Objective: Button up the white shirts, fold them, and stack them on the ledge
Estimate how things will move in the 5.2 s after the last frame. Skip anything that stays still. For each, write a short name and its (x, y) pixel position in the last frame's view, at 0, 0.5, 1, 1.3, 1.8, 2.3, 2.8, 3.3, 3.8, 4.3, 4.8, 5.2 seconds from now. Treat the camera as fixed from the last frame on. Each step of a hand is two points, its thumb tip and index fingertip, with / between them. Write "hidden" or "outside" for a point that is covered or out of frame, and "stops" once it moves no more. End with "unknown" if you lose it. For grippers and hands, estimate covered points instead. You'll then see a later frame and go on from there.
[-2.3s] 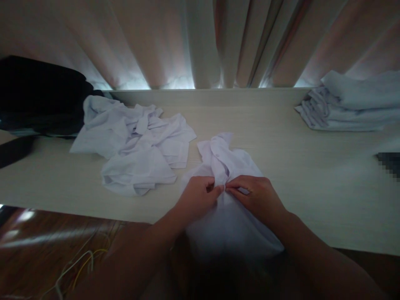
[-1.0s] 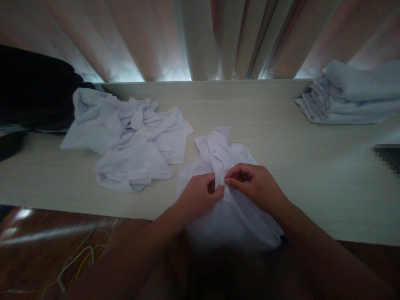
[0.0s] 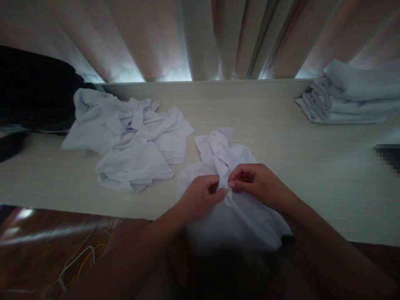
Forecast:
left hand: (226, 191)/(217, 197) (228, 186)/(228, 178) (219, 174)/(220, 179) (219, 172)/(216, 183) (205, 155)/(210, 156) (203, 168)/(196, 163) (218, 187)/(208, 190) (217, 156)/(208, 168) (218, 171)/(208, 175) (219, 175)/(215, 179) (216, 173)/(211, 178) (223, 179)/(216, 185)
right hand: (230, 185)/(231, 186) (227, 186)/(224, 178) (230, 184)/(234, 191) (230, 179)/(236, 187) (243, 155)/(244, 162) (223, 204)/(235, 206) (238, 205)/(240, 208) (238, 161)/(238, 164) (228, 173)/(229, 170) (229, 175)/(227, 173) (227, 179)/(228, 177) (230, 181)/(229, 179)

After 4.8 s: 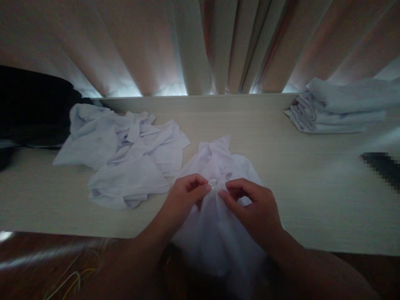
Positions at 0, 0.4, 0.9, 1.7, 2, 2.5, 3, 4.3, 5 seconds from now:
left hand: (212, 187)/(208, 192) (220, 193)/(213, 200) (217, 192)/(212, 199) (217, 192)/(213, 201) (217, 193)/(214, 200) (220, 195)/(214, 203) (220, 198)/(217, 200) (220, 189)/(222, 202) (222, 203)/(226, 206)

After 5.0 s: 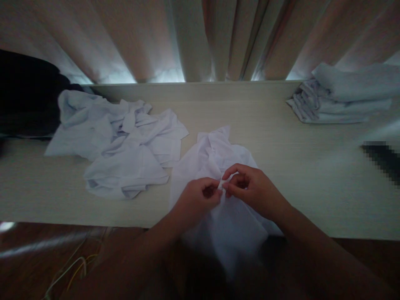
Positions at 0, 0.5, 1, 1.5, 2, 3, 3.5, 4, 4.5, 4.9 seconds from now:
left hand: (221, 192)/(224, 196) (220, 193)/(223, 197) (219, 195)/(218, 199) (219, 197)/(219, 200) (219, 196)/(219, 199) (224, 189)/(224, 197) (225, 195)/(221, 199) (220, 184)/(214, 188) (220, 182)/(212, 186) (219, 184)/(211, 187)
right hand: (223, 186)/(223, 181) (223, 189)/(224, 181) (225, 191)/(224, 181) (227, 192)/(226, 184) (226, 191)/(227, 184) (226, 187)/(229, 184) (224, 190)/(226, 186) (220, 184)/(223, 190) (224, 186)/(230, 192) (225, 187)/(235, 191)

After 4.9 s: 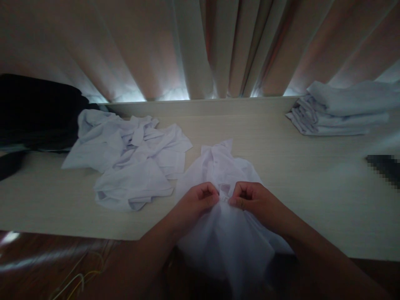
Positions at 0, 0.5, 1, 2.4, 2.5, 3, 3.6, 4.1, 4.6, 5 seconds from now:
white long-sleeved button-up shirt: (227, 217) (226, 218) (226, 217) (220, 219) (219, 216) (220, 214) stops
left hand: (222, 197)/(215, 200) (223, 200)/(217, 204) (222, 196)/(218, 200) (200, 177)/(205, 184) (200, 177)/(205, 183) (209, 199)/(213, 184) (210, 184)/(212, 184) (221, 196)/(219, 202) (223, 201)/(222, 198) (224, 204)/(219, 200)
right hand: (228, 200)/(238, 205) (225, 201)/(232, 207) (232, 199)/(236, 204) (224, 195)/(219, 195) (221, 193)/(222, 188) (229, 187)/(229, 190) (238, 188)/(238, 193) (230, 208)/(231, 213) (240, 188)/(241, 195) (230, 203)/(230, 203)

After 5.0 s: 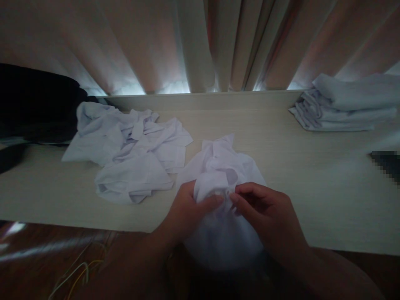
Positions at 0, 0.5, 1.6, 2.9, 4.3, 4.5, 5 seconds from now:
left hand: (223, 197)/(219, 194) (224, 198)/(221, 198) (222, 196)/(217, 199) (218, 195)/(208, 209) (231, 207)/(230, 210) stops

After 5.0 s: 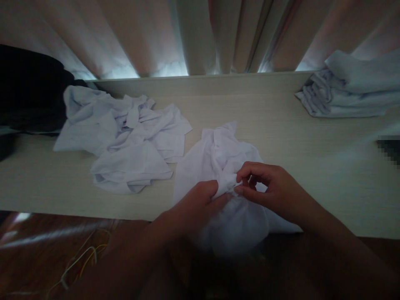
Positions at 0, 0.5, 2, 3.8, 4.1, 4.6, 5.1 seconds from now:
white long-sleeved button-up shirt: (226, 192) (227, 192) (228, 193) (229, 199) (239, 222) (240, 165) (228, 181)
left hand: (232, 195)/(232, 200) (232, 200)/(225, 207) (227, 187)/(221, 198) (187, 173)/(186, 170) (150, 149)/(151, 139) unknown
right hand: (237, 189)/(238, 186) (238, 191)/(242, 190) (236, 188)/(241, 186) (276, 171)/(273, 175) (350, 155)/(340, 158) outside (227, 203)/(217, 185)

